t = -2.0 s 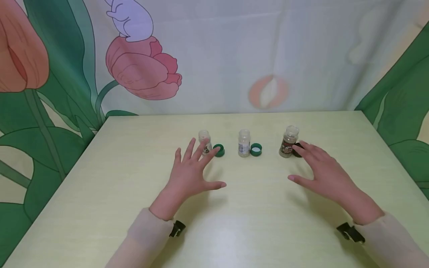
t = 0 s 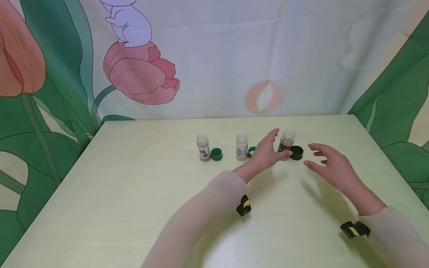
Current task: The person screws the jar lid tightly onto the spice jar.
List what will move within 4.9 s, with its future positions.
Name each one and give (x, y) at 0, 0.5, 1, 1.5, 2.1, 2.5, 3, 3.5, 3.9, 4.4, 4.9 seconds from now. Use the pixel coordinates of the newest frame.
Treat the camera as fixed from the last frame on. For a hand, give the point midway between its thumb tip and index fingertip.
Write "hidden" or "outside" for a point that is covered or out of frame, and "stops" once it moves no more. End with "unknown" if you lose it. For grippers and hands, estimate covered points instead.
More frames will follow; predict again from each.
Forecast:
glass spice jar with dark label: (286, 144) (286, 144) (286, 144) (286, 145) (287, 144) (286, 144) (287, 144) (287, 144) (288, 144) (285, 146) (282, 153)
black jar lid: (296, 153) (296, 153) (296, 153) (296, 152) (296, 152) (296, 152) (296, 151) (297, 152) (298, 152) (300, 158) (301, 165)
left hand: (272, 139) (274, 138) (274, 140) (276, 141) (276, 143) (277, 143) (276, 143) (276, 143) (278, 143) (275, 145) (272, 150)
right hand: (291, 152) (287, 147) (284, 147) (283, 148) (283, 148) (283, 148) (283, 148) (284, 149) (284, 149) (286, 154) (287, 160)

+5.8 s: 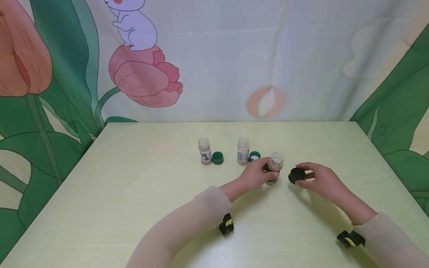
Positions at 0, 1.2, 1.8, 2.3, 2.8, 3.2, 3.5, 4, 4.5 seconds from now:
glass spice jar with dark label: (273, 168) (249, 180) (242, 182) (239, 184) stops
black jar lid: (297, 176) (280, 176) (273, 177) (262, 177) (256, 176) (256, 175) (256, 174) (253, 172) (245, 170)
left hand: (265, 164) (244, 176) (238, 178) (235, 180) stops
right hand: (282, 170) (267, 172) (260, 172) (250, 172) (245, 170) (245, 170) (244, 169) (240, 166) (234, 164)

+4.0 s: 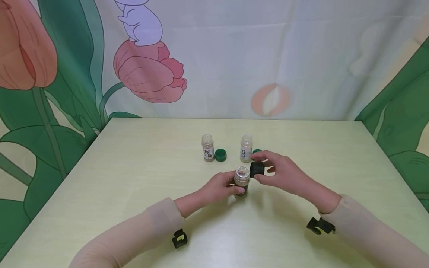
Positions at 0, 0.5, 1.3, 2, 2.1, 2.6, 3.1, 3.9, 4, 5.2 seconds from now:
black jar lid: (257, 170) (248, 168) (243, 169) stops
right hand: (244, 164) (237, 162) (234, 164) (233, 165) (233, 166) (233, 167) stops

